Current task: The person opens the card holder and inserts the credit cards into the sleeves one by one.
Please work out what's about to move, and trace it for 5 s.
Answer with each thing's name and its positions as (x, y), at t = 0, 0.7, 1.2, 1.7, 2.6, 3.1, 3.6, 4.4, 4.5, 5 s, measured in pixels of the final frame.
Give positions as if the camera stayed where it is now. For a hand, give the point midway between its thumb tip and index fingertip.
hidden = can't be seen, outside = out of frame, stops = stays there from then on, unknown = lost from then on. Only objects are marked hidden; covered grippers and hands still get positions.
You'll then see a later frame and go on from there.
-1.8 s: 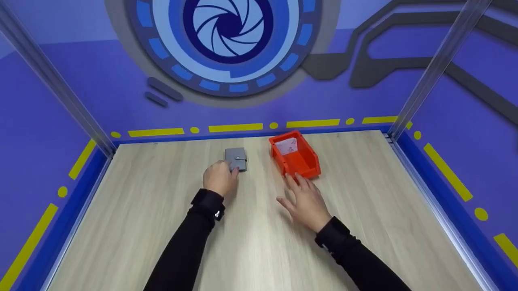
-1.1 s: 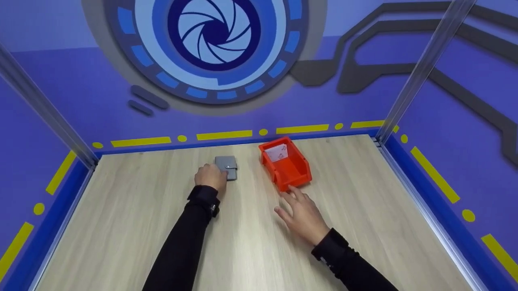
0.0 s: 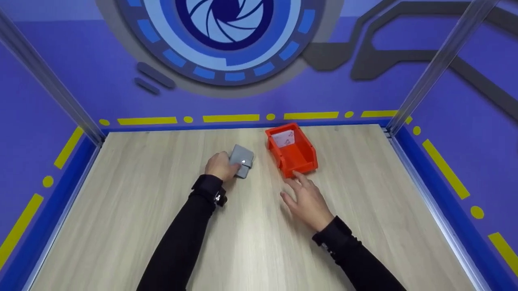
gray card holder: (241, 161) (248, 179) (256, 181) (258, 180) (260, 181) (261, 180) (261, 179) (267, 185) stops
left hand: (238, 167) (246, 184) (256, 187) (258, 186) (265, 191) (261, 188) (258, 185) (260, 182) (260, 182) (270, 190)
right hand: (286, 190) (277, 189) (272, 188) (273, 187) (271, 186) (282, 178) (279, 178) (280, 184) stops

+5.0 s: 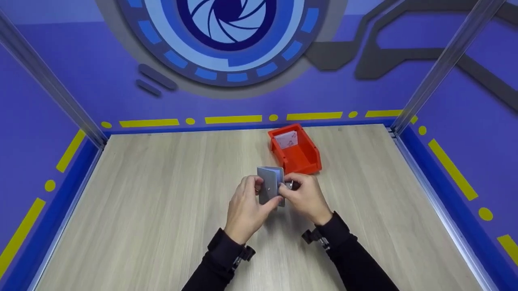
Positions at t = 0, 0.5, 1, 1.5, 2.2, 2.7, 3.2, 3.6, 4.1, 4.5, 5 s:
gray card holder: (271, 186) (271, 189) (269, 182) (267, 187) (264, 201) (264, 202) (264, 202) (266, 202) stops
left hand: (274, 193) (271, 194) (257, 186) (249, 189) (245, 203) (243, 206) (243, 202) (246, 199) (243, 204) stops
right hand: (284, 188) (282, 193) (289, 184) (292, 187) (288, 200) (288, 200) (283, 193) (280, 189) stops

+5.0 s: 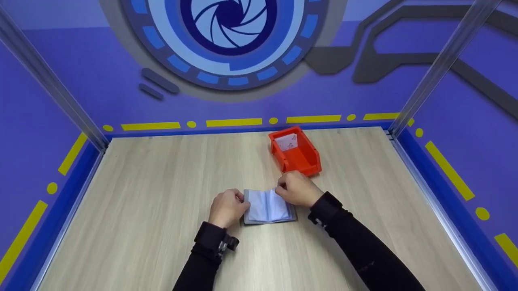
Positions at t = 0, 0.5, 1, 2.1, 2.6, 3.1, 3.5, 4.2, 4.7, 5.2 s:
pale pink credit card: (287, 142) (287, 142) (287, 142) (287, 142) (287, 142) (287, 142) (287, 142) (287, 142) (287, 139) (287, 131)
right hand: (280, 193) (265, 192) (258, 197) (277, 178) (300, 148) (296, 140) (293, 136) (294, 134) (295, 134) (300, 135)

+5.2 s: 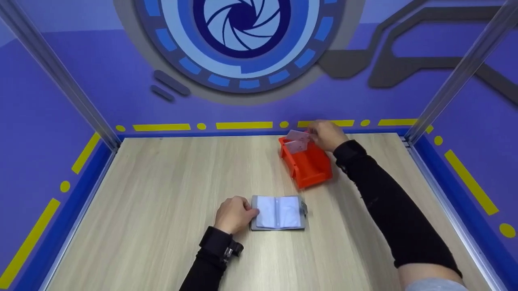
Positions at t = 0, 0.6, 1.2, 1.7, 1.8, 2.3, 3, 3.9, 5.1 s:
pale pink credit card: (298, 137) (306, 139) (287, 185) (284, 206) (283, 207) (281, 211) (277, 210) (272, 210) (265, 212)
right hand: (312, 140) (316, 150) (302, 198) (296, 216) (295, 218) (295, 220) (290, 219) (284, 220) (278, 225)

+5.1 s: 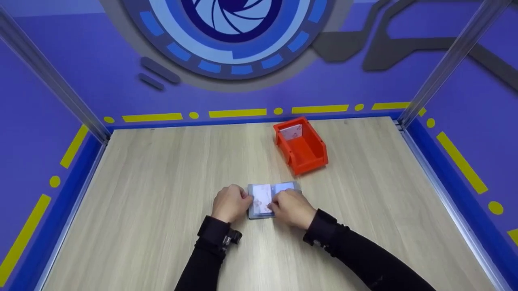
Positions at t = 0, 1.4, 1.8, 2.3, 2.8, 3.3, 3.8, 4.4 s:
right hand: (275, 211) (292, 192) (292, 191) (291, 190) (289, 193) (290, 191) (283, 186) (266, 188)

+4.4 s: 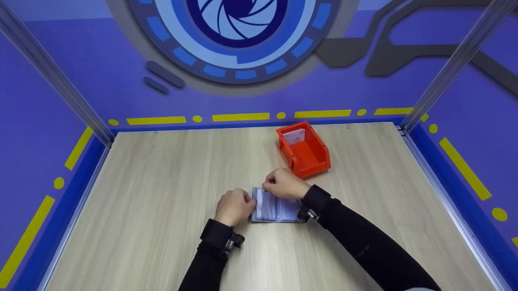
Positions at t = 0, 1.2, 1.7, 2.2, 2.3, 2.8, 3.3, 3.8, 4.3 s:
right hand: (269, 192) (283, 192) (292, 185) (307, 153) (308, 147) (310, 135) (306, 132) (305, 127) (305, 127)

